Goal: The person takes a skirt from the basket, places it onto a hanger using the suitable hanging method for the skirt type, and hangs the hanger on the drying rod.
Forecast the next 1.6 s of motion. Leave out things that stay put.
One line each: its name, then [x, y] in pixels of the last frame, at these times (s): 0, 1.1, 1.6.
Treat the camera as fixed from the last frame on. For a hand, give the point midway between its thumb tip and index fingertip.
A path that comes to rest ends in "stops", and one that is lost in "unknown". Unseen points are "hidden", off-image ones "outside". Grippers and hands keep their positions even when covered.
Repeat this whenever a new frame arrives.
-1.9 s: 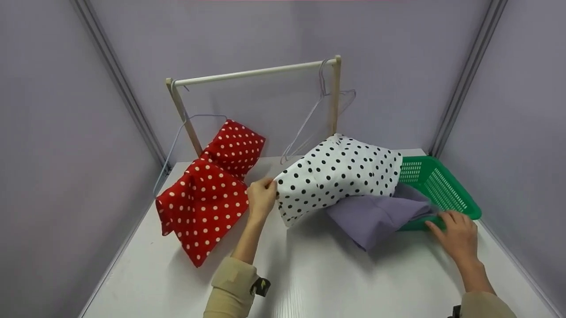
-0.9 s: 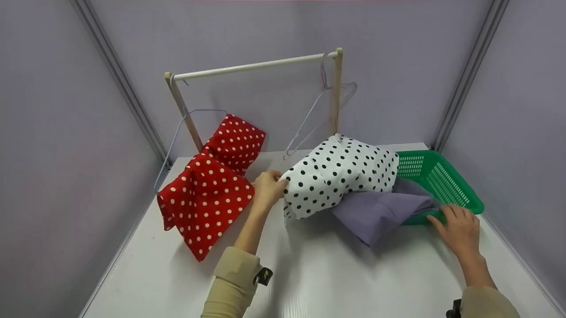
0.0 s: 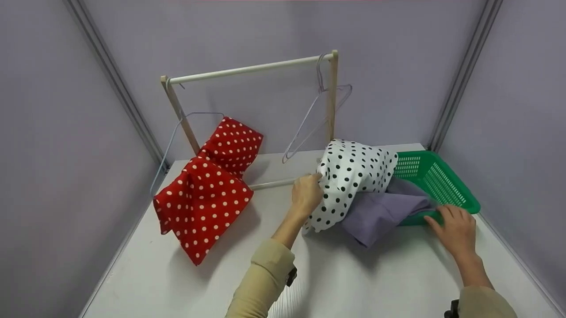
white skirt with black polka dots: [349, 177] [346, 165] [330, 175]
left hand: [316, 180] [297, 153] [269, 164]

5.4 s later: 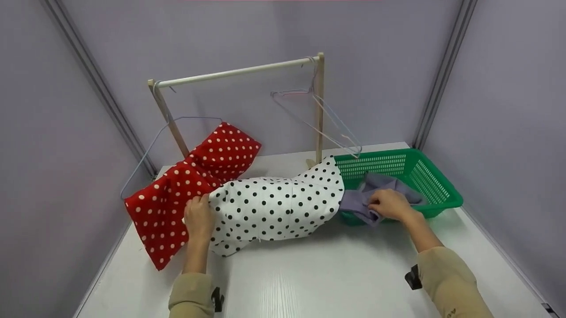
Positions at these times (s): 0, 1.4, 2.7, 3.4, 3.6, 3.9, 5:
white skirt with black polka dots: [274, 208] [272, 208] [285, 195] [292, 213] [294, 211] [294, 203] [287, 200]
left hand: [205, 201] [206, 202] [239, 177] [255, 181] [262, 185] [273, 199] [252, 215]
right hand: [368, 207] [324, 199] [322, 203] [291, 263] [289, 256] [294, 243] [322, 224]

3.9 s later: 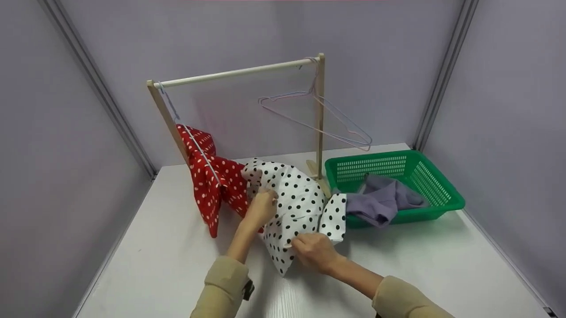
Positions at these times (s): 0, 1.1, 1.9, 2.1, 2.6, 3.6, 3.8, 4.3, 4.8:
white skirt with black polka dots: [294, 205] [287, 202] [281, 208] [288, 197] [282, 211] [285, 216] [289, 222] [294, 234] [296, 230]
left hand: [273, 201] [252, 217] [250, 250] [262, 244] [236, 256] [246, 271] [250, 280] [257, 291] [266, 289]
right hand: [294, 246] [322, 227] [331, 200] [328, 175] [327, 181] [335, 199] [343, 216] [353, 252] [356, 252]

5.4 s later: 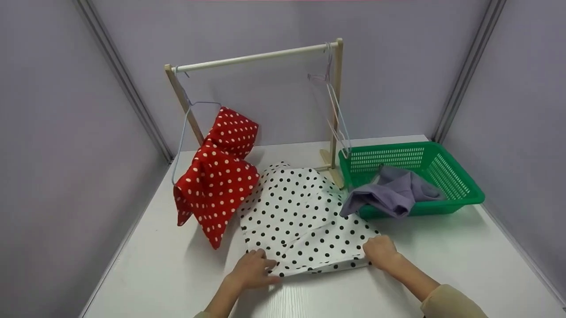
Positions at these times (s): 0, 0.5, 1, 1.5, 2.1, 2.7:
white skirt with black polka dots: [299, 224] [315, 211] [310, 201] [313, 201] [320, 206] hidden
left hand: [277, 275] [296, 262] [295, 249] [302, 238] [323, 174] unknown
right hand: [372, 254] [355, 236] [332, 235] [342, 236] [343, 237] unknown

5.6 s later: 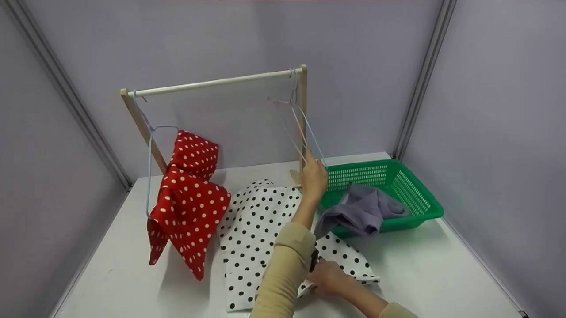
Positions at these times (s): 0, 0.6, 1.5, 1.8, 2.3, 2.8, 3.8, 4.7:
white skirt with black polka dots: [264, 234] [262, 236] [257, 232] [292, 242] [283, 254] [283, 255] [288, 248] [287, 230]
pink wire hanger: [296, 127] [294, 126] [289, 122] [281, 122] [249, 161] [232, 194] [228, 214] [214, 220]
left hand: [312, 154] [309, 155] [295, 161] [284, 168] [249, 207] [228, 241] [225, 258] [214, 263]
right hand: [311, 286] [310, 285] [303, 291] [302, 291] [300, 298] [260, 305] [270, 288] [281, 252]

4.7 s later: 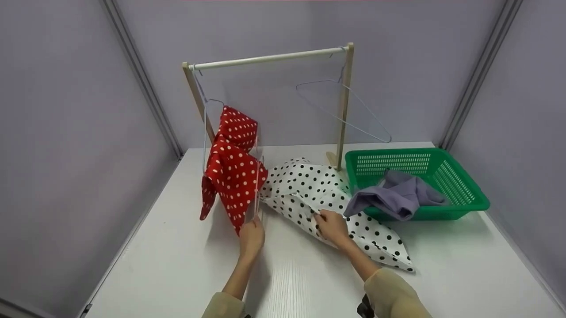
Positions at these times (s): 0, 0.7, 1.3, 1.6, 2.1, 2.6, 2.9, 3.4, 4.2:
white skirt with black polka dots: [323, 200] [323, 192] [326, 195] [320, 217] [323, 216] [323, 215] [320, 215] [322, 215] [325, 215]
pink wire hanger: [257, 185] [246, 181] [271, 184] [267, 190] [272, 189] [273, 189] [271, 187] [277, 192] [287, 195]
left hand: [257, 223] [252, 224] [272, 226] [270, 233] [275, 233] [277, 235] [275, 232] [282, 238] [288, 244]
right hand: [317, 219] [341, 199] [317, 208] [286, 229] [289, 224] [283, 226] [282, 229] [287, 231] [292, 216]

